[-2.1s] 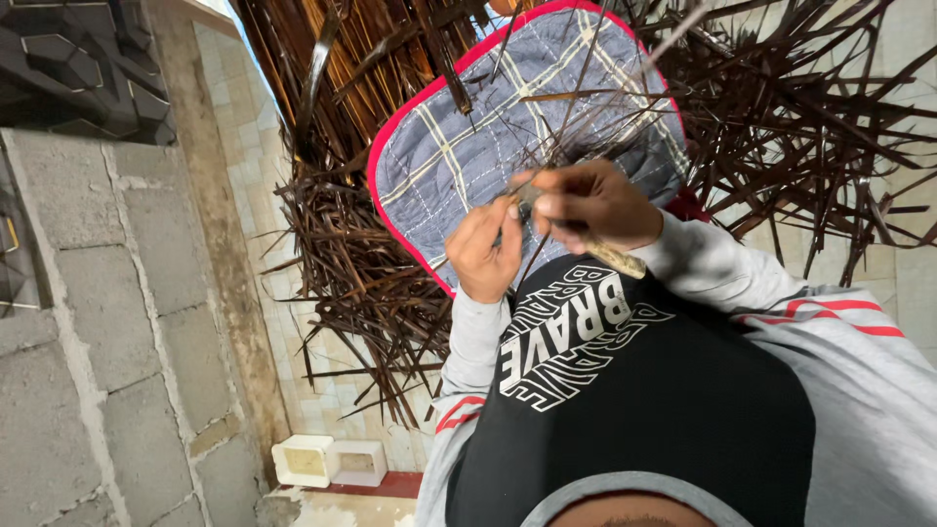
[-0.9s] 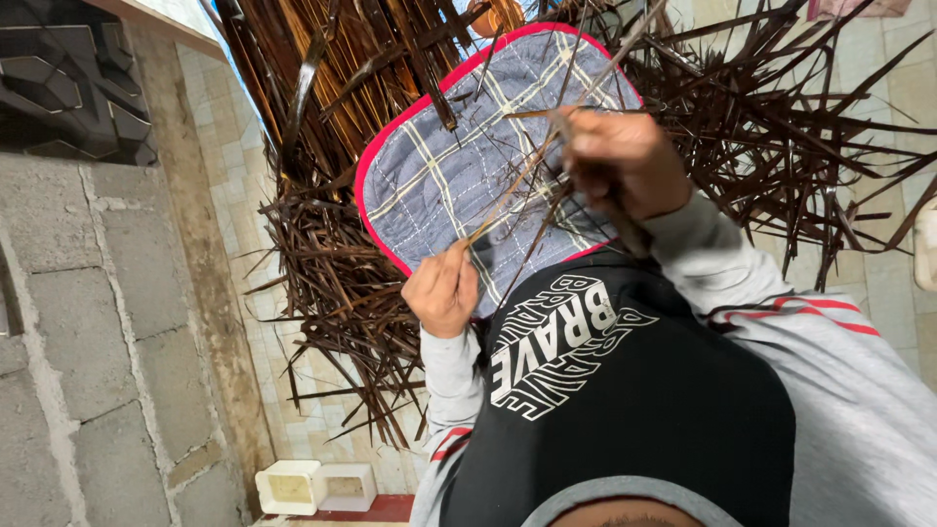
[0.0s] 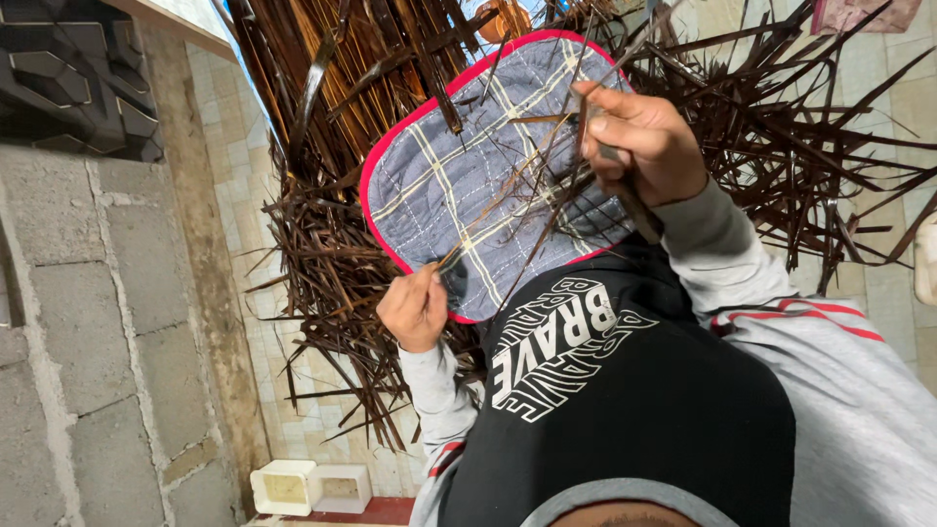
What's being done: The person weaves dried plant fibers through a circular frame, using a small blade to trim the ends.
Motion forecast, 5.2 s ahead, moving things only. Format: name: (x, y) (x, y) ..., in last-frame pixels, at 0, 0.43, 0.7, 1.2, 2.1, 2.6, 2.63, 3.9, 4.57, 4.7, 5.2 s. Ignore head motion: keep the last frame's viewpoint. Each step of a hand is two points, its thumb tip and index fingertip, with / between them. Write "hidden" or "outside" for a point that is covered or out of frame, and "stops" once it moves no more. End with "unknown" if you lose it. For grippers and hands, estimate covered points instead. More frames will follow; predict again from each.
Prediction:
small knife with pale handle: (615, 179) (640, 165) (652, 162) (647, 178) (554, 214) (551, 245) (552, 245) (580, 214) (580, 221) (554, 259) (571, 225)
thin tan palm leaf rib: (534, 161) (519, 175) (518, 174) (476, 198) (528, 160) (531, 160) (532, 160) (530, 153) (527, 158) (536, 157) (525, 161)
left hand: (433, 273)/(433, 264) (402, 287)/(406, 279) (398, 289)/(401, 281) (405, 256)/(409, 246) (487, 245)/(498, 245) (493, 227)/(497, 219) (493, 228)/(498, 220) (467, 247)/(473, 238) (462, 247)/(463, 235) (470, 235)/(473, 226) (456, 247)/(456, 235)
right hand: (595, 127)/(573, 92) (623, 99)/(606, 76) (642, 87)/(624, 55) (644, 115)/(636, 82) (539, 191)/(515, 166) (520, 228)/(499, 201) (520, 227)/(500, 203) (550, 170)/(527, 140) (544, 181)/(526, 144) (514, 229)/(488, 210) (543, 181)/(523, 155)

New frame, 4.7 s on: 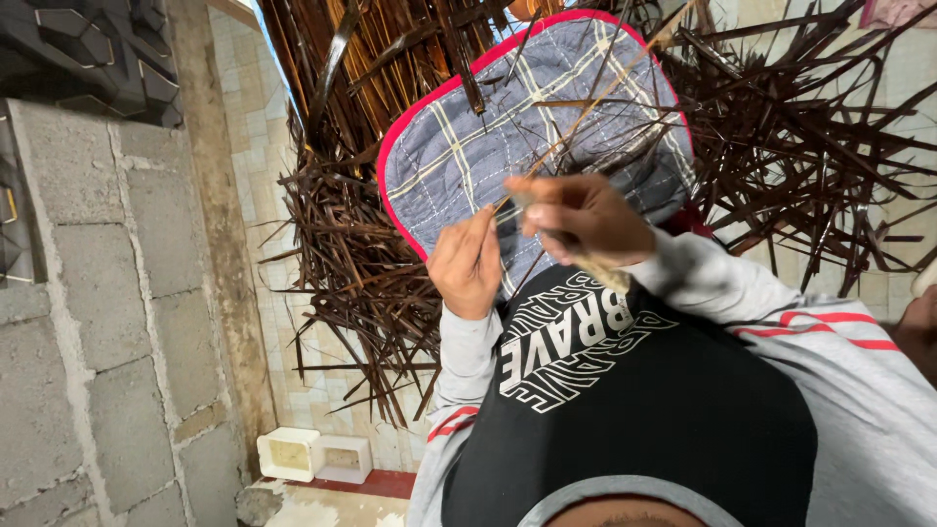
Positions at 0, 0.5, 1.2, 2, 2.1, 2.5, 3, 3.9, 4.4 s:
small knife with pale handle: (574, 249) (595, 215) (583, 234) (639, 187) (646, 184) (667, 164) (628, 205) (683, 157) (787, 121)
thin tan palm leaf rib: (564, 142) (551, 146) (555, 138) (569, 150) (568, 150) (554, 163) (560, 162) (523, 176) (351, 156)
left hand: (489, 220)/(493, 211) (474, 232)/(475, 219) (487, 228)/(491, 217) (466, 251)/(472, 244) (459, 254)/(461, 245) (437, 264)/(438, 254) (446, 258)/(446, 248) (394, 269)/(393, 258) (327, 288)/(324, 280)
right hand: (535, 216)/(510, 195) (569, 168)/(549, 140) (548, 182)/(538, 160) (625, 129)/(614, 91) (629, 128)/(595, 110) (662, 96)/(635, 67) (603, 154)/(589, 167) (679, 90)/(653, 65) (847, 19)/outside

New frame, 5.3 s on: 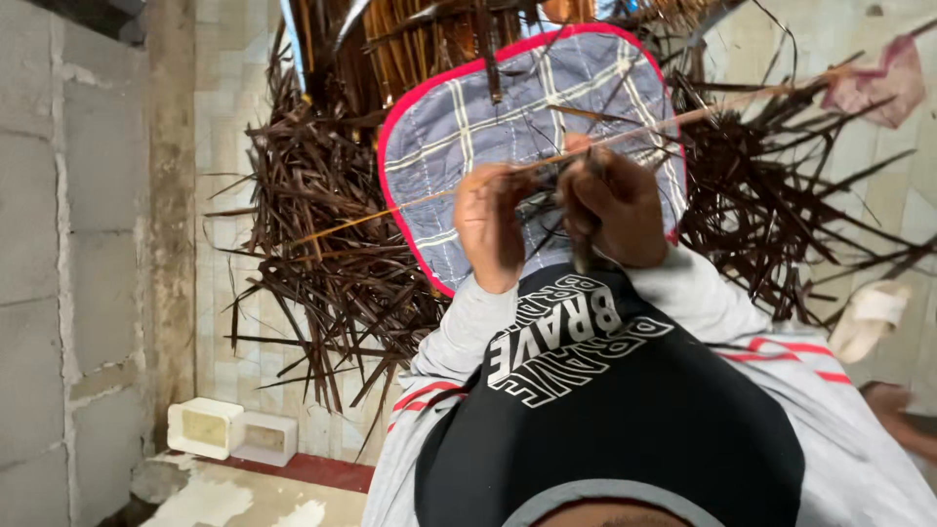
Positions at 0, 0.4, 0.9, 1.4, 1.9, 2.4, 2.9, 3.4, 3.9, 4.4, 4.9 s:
small knife with pale handle: (583, 220) (606, 185) (572, 239) (593, 243) (629, 207) (654, 183) (584, 228) (603, 221) (633, 194) (601, 227) (633, 200)
thin tan palm leaf rib: (564, 158) (637, 114) (596, 123) (604, 144) (598, 154) (594, 162) (589, 139) (578, 148) (567, 163) (569, 152) (569, 163)
left hand: (492, 179)/(500, 172) (529, 213)/(518, 199) (522, 196)/(530, 182) (537, 212)/(548, 200) (530, 234)/(540, 233) (514, 248)/(523, 239) (538, 182)/(546, 170) (532, 197)/(541, 187) (519, 216)/(528, 207) (522, 201)/(529, 192) (518, 204)/(524, 198)
right hand: (575, 176)/(574, 172) (612, 126)/(599, 125) (560, 197)/(549, 178) (562, 202)/(546, 185) (617, 157)/(607, 176) (651, 120)/(630, 126) (560, 183)/(561, 181) (577, 176)/(572, 159) (627, 129)/(619, 120) (565, 186)/(561, 178) (631, 132)/(610, 111)

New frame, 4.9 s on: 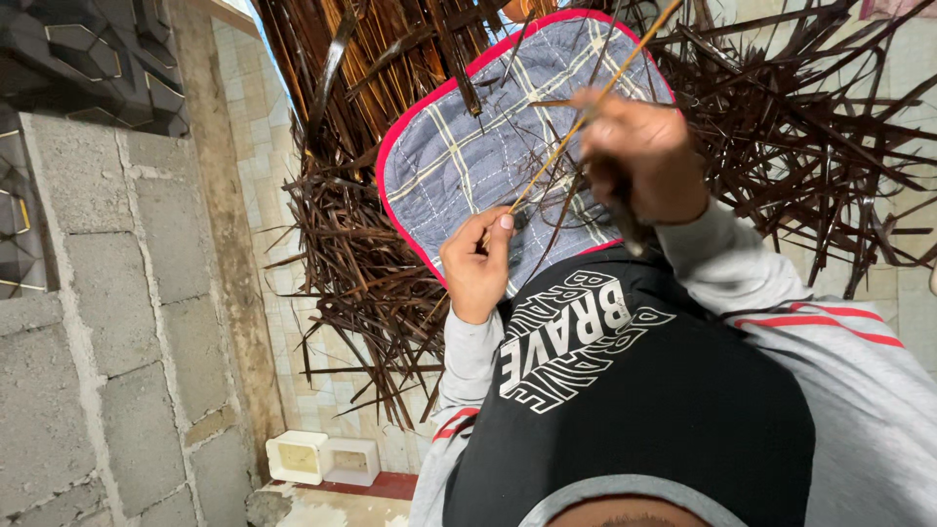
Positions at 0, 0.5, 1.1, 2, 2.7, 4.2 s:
small knife with pale handle: (615, 193) (592, 237) (634, 182) (578, 247) (653, 168) (603, 221)
left hand: (505, 217)/(509, 210) (507, 218)/(518, 216) (491, 250)/(500, 247) (506, 216)/(512, 208) (473, 256)/(482, 248) (489, 238)/(496, 230)
right hand: (596, 128)/(575, 109) (547, 201)/(522, 185) (610, 123)/(581, 109) (537, 211)/(509, 187) (630, 123)/(633, 119) (555, 170)/(546, 185)

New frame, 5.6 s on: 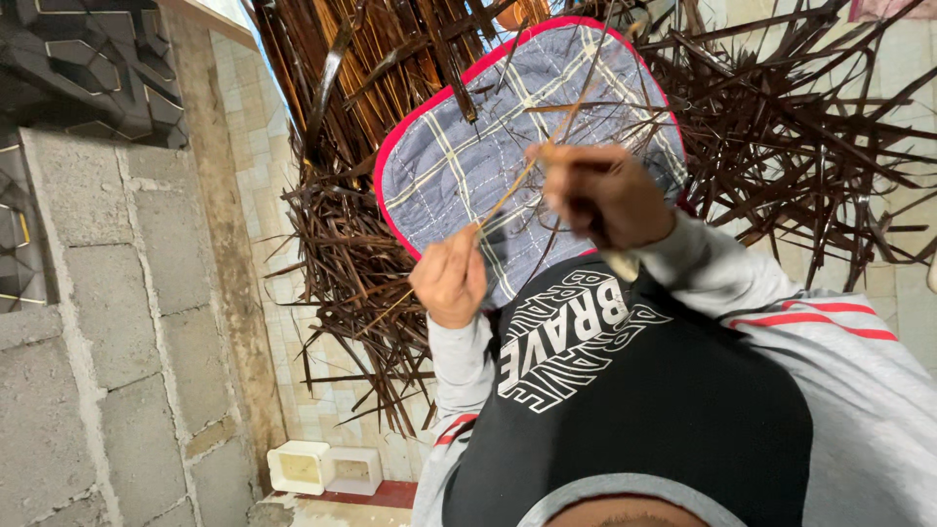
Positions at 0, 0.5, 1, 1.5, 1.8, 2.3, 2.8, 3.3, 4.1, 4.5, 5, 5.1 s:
small knife with pale handle: (593, 227) (613, 198) (587, 250) (595, 238) (612, 216) (672, 163) (590, 238) (617, 212) (594, 237) (606, 228) (649, 192) (714, 132)
thin tan palm leaf rib: (515, 187) (515, 211) (494, 193) (508, 200) (507, 213) (487, 217) (497, 212) (496, 222) (491, 225) (485, 234) (475, 241) (407, 249)
left hand: (470, 243)/(475, 229) (479, 262)/(475, 249) (464, 229)/(466, 216) (487, 230)/(492, 217) (480, 245)/(486, 235) (447, 268)/(451, 265) (465, 245)/(469, 236) (462, 263)/(466, 250) (452, 261)/(454, 251) (450, 270)/(453, 260) (418, 285)/(408, 288) (384, 299)/(376, 289)
right hand: (555, 175)/(538, 159) (592, 136)/(559, 112) (547, 227)/(520, 192) (557, 179)/(543, 170) (581, 148)/(561, 138) (694, 65)/(674, 34) (551, 199)/(529, 174) (593, 146)/(566, 132) (560, 184)/(543, 170) (574, 166)/(563, 170) (661, 126)/(637, 157) (751, 17)/(750, 32)

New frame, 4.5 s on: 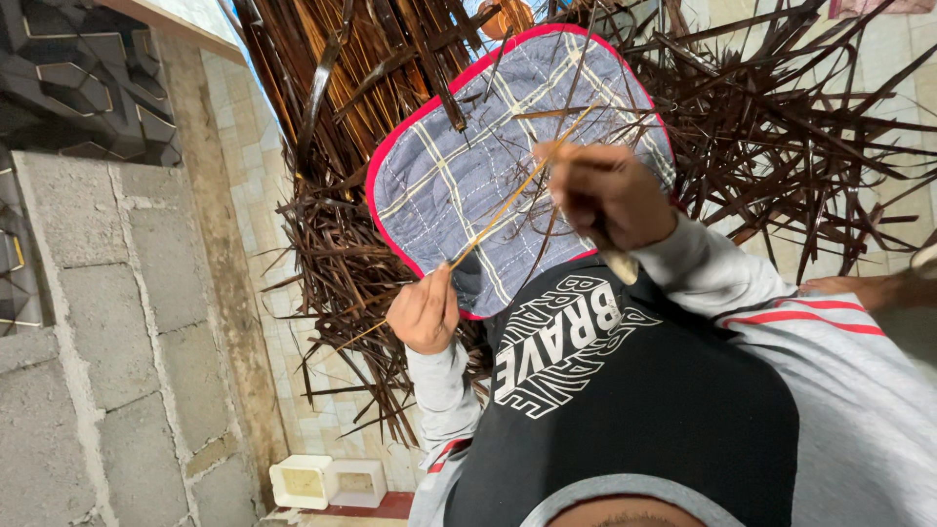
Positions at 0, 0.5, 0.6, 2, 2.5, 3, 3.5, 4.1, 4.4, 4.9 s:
small knife with pale handle: (597, 230) (637, 193) (700, 131) (598, 173) (613, 198) (597, 162) (542, 216) (576, 196) (601, 164) (538, 256)
thin tan palm leaf rib: (477, 240) (469, 248) (401, 258) (466, 228) (451, 196) (420, 145) (517, 162) (519, 163) (535, 144) (506, 148)
left hand: (444, 277)/(447, 267) (413, 293)/(403, 297) (379, 308)/(371, 299) (429, 261)/(427, 247) (478, 186)/(477, 183) (429, 185)/(426, 166) (488, 199)/(491, 191) (492, 217)/(497, 209) (476, 241)/(479, 232) (473, 220)/(476, 217)
right hand: (563, 169)/(552, 174) (646, 127)/(624, 159) (731, 17)/(731, 32) (556, 178)/(556, 156) (567, 165)/(575, 181) (575, 139)/(567, 112) (510, 197)/(489, 190) (542, 134)/(539, 154) (570, 108)/(552, 109) (488, 227)/(470, 219)

